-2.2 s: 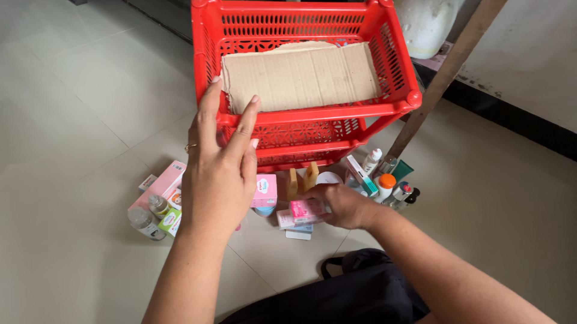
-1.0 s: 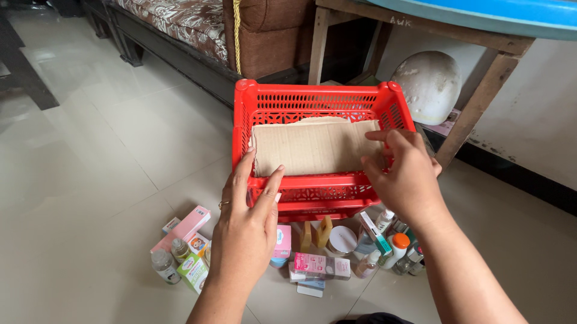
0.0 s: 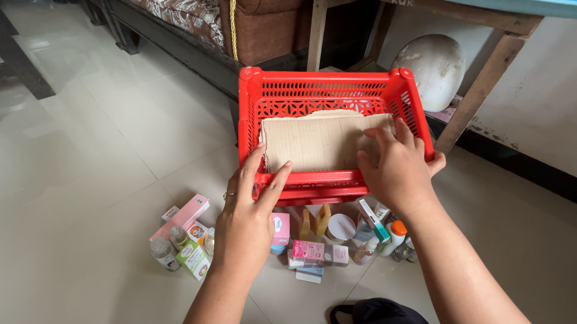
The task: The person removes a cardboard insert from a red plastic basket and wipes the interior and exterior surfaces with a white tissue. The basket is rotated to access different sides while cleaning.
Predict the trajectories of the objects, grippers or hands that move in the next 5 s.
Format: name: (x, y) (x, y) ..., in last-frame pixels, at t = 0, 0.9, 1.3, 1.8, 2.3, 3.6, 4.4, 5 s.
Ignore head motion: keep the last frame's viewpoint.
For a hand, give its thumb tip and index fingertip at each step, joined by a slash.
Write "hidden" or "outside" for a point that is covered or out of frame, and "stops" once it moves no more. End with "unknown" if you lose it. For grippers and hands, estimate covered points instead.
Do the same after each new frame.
brown cardboard insert: (326, 141) (324, 146) (324, 146) (441, 135) (485, 214) (424, 242) stops
right hand: (361, 153)/(368, 128) (372, 161)/(382, 138) (382, 154)/(382, 145) (517, 137)/(509, 125) (531, 233)/(526, 230) (558, 181)/(553, 168) (462, 155)/(458, 153) outside

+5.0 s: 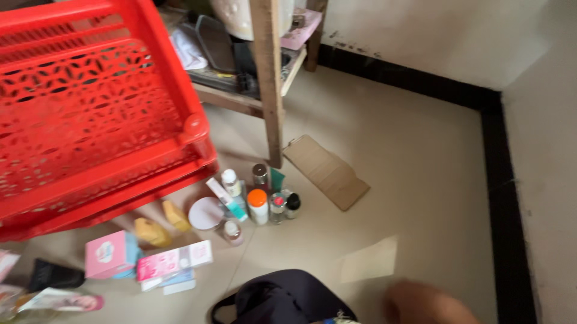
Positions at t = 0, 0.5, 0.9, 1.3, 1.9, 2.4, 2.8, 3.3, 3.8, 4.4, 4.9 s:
red plastic tiered basket: hidden (128, 113) (178, 112) (227, 117) (250, 119) (252, 119) (254, 110) (253, 113) stops
white tissue: hidden (416, 226) (344, 135) (288, 120) (267, 147) (239, 140) (262, 94) (269, 97) (295, 78) (192, 144) (147, 80)
right hand: (396, 321)/(383, 300) (438, 234)/(435, 219) (379, 123)/(341, 108) (300, 159)/(292, 130) (292, 183)/(283, 153) (283, 166)/(266, 151) (259, 138)/(264, 124) (278, 138)/(270, 122) (303, 92)/(297, 84) (200, 152)/(189, 136) (165, 90)/(146, 78)

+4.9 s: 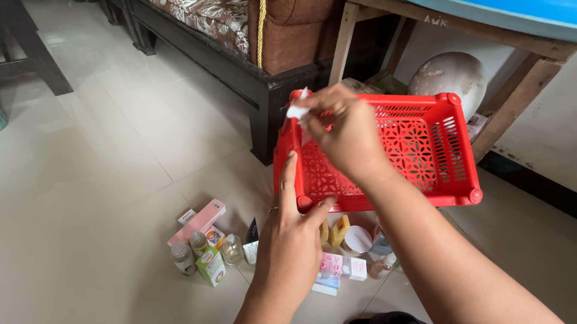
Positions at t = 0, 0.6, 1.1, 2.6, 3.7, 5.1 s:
red plastic tiered basket: (382, 150) (382, 154) (383, 152) (370, 153) (377, 152) (381, 154)
white tissue: (298, 108) (301, 108) (294, 104) (429, 103) (417, 198) (347, 199)
left hand: (316, 226)/(330, 200) (315, 227)/(330, 202) (315, 225)/(329, 201) (311, 225)/(329, 199) (315, 214)/(316, 197) (317, 214)/(312, 191)
right hand: (308, 118)/(299, 107) (308, 121)/(297, 104) (309, 122)/(291, 105) (435, 114)/(426, 95) (424, 202)/(418, 189) (359, 218)/(349, 198)

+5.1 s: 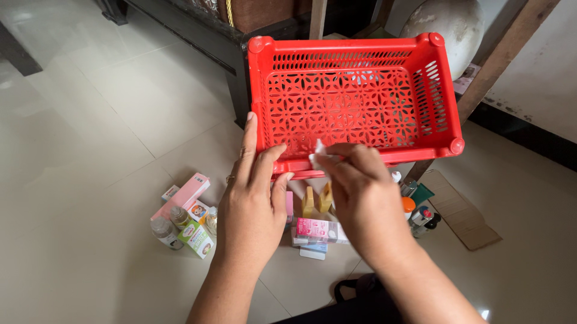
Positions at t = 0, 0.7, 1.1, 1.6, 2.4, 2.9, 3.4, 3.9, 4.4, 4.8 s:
white tissue: (317, 156) (413, 148) (321, 149) (315, 159) (411, 148) (320, 158) (390, 150) (477, 89) (457, 87) (459, 131)
left hand: (286, 175)/(280, 150) (287, 175)/(278, 152) (285, 176)/(279, 151) (284, 177)/(276, 152) (286, 177)/(277, 153) (284, 177)/(278, 151) (286, 176)/(279, 152) (284, 180)/(277, 167) (281, 190)/(280, 170) (283, 182)/(277, 169)
right hand: (331, 176)/(318, 155) (419, 159)/(415, 140) (337, 169)/(332, 152) (329, 181)/(320, 163) (418, 156)/(414, 137) (334, 177)/(322, 158) (405, 160)/(395, 144) (491, 99)/(485, 81) (462, 103)/(458, 87) (469, 141)/(467, 127)

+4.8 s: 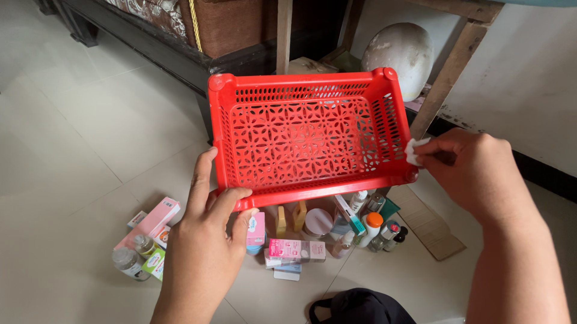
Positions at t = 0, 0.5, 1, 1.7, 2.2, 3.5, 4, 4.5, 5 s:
white tissue: (416, 151) (410, 104) (416, 145) (423, 202) (425, 200) (278, 185) (255, 202) (254, 201) (204, 179)
left hand: (249, 210)/(243, 196) (250, 217)/(246, 202) (250, 212)/(245, 199) (251, 208)/(245, 195) (252, 208)/(245, 195) (247, 205)/(233, 179) (242, 208)/(234, 174) (257, 213)/(244, 199) (205, 188)/(204, 179)
right hand: (425, 160)/(423, 148) (419, 118)/(414, 101) (420, 159)/(421, 142) (421, 201)/(425, 192) (421, 203)/(424, 190) (281, 209)/(276, 186) (262, 231)/(250, 215) (270, 208)/(272, 189) (318, 199)/(319, 179)

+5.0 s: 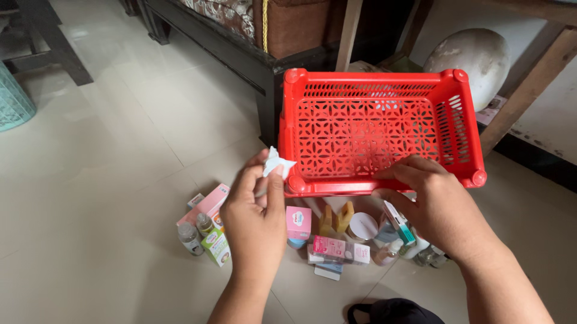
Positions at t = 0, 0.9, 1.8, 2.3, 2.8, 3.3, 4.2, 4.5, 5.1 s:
white tissue: (278, 164) (296, 86) (293, 145) (284, 165) (273, 152) (282, 153) (274, 162) (286, 160) (295, 164)
left hand: (278, 172)/(277, 163) (289, 96)/(293, 86) (280, 155)/(289, 138) (279, 174)/(281, 160) (267, 163)/(267, 149) (282, 167)/(290, 156) (269, 168)/(272, 160) (284, 166)/(287, 159) (290, 170)/(290, 161)
right hand: (380, 197)/(382, 178) (376, 196)/(377, 175) (373, 194)/(380, 177) (374, 194)/(379, 176) (379, 197)/(381, 176) (381, 198)/(380, 177) (385, 177)/(393, 164) (385, 167)/(387, 151) (395, 154)/(381, 120)

